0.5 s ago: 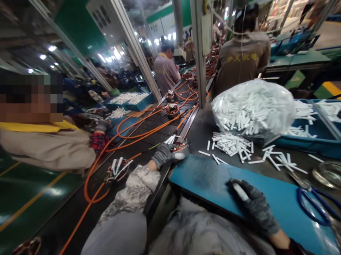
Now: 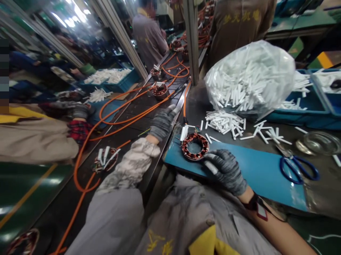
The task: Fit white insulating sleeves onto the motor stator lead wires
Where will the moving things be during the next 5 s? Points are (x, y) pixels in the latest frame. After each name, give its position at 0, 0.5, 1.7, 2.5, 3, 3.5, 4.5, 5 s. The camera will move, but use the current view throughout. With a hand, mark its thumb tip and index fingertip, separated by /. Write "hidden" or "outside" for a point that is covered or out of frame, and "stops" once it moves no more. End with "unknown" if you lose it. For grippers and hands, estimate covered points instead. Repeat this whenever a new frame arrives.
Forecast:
copper-wound stator with white sleeves and orange cable: (194, 147) (198, 149) (202, 149) (203, 152) (200, 153) (199, 154) (205, 153) (202, 154)
left hand: (174, 120)/(180, 110) (173, 137)/(177, 133) (208, 147)/(207, 141) (203, 150)/(202, 148) (200, 153)/(195, 152) (208, 158)/(200, 155) (209, 159)/(214, 149) (204, 155)/(213, 145)
right hand: (205, 162)/(202, 156) (201, 163)/(194, 156) (210, 149)/(212, 154) (219, 156)/(211, 148) (204, 154)/(203, 155) unknown

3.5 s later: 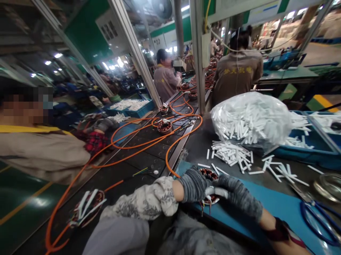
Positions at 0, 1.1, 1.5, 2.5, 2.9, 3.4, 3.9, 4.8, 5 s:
copper-wound stator with white sleeves and orange cable: (207, 186) (212, 187) (209, 187) (214, 190) (201, 181) (199, 181) (193, 175) (194, 173) (193, 172)
left hand: (217, 192)/(208, 188) (218, 194)/(222, 182) (212, 189)/(221, 178) (227, 199)/(229, 180) (202, 199)/(207, 180) (202, 197)/(205, 175) (200, 188)/(195, 169) (198, 182)/(203, 177) (197, 181)/(203, 177)

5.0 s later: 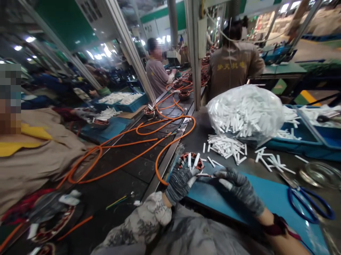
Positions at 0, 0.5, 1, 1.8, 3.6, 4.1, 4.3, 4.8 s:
copper-wound stator with white sleeves and orange cable: (190, 166) (190, 166) (191, 167) (133, 175) (81, 210) stops
left hand: (193, 175)/(200, 171) (193, 176)/(200, 172) (191, 177)/(201, 172) (135, 179)/(132, 172) (172, 144)/(172, 136) (186, 148)/(187, 143) (186, 148)/(187, 144) (184, 147)/(183, 138)
right hand: (219, 180)/(214, 177) (204, 171)/(202, 186) (202, 171)/(198, 187) (235, 205)/(226, 195) (247, 207)/(235, 201) (246, 207)/(235, 198) unknown

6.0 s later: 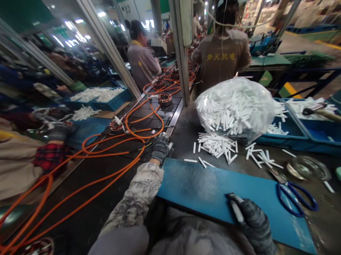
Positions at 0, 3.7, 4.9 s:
copper-wound stator with white sleeves and orange cable: (165, 100) hidden (202, 181)
right hand: (235, 205)/(231, 196) (234, 191)/(228, 183) (209, 187)/(204, 182)

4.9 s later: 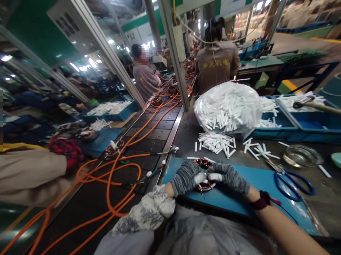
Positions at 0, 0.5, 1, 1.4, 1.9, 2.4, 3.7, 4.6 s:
left hand: (206, 174)/(201, 178) (207, 175)/(201, 176) (207, 171)/(203, 172) (211, 172)/(206, 172) (190, 176)/(192, 170) (197, 169)/(196, 169) (210, 158)/(211, 151) (208, 171)/(214, 159)
right hand: (208, 176)/(205, 174) (208, 175)/(204, 174) (206, 171)/(202, 170) (212, 173)/(209, 163) (208, 171)/(203, 167) (209, 173)/(206, 169) (224, 175)/(217, 166) (212, 172)/(205, 168)

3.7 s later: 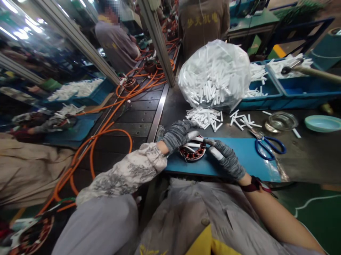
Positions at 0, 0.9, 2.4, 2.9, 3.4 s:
copper-wound stator with white sleeves and orange cable: (192, 147) (191, 150) (188, 148) (183, 149) (183, 149)
left hand: (197, 134)/(198, 127) (194, 147)/(201, 134) (188, 161)/(191, 139) (194, 164)/(188, 141) (190, 162)/(192, 147)
right hand: (209, 148)/(203, 141) (198, 147)/(192, 144) unknown

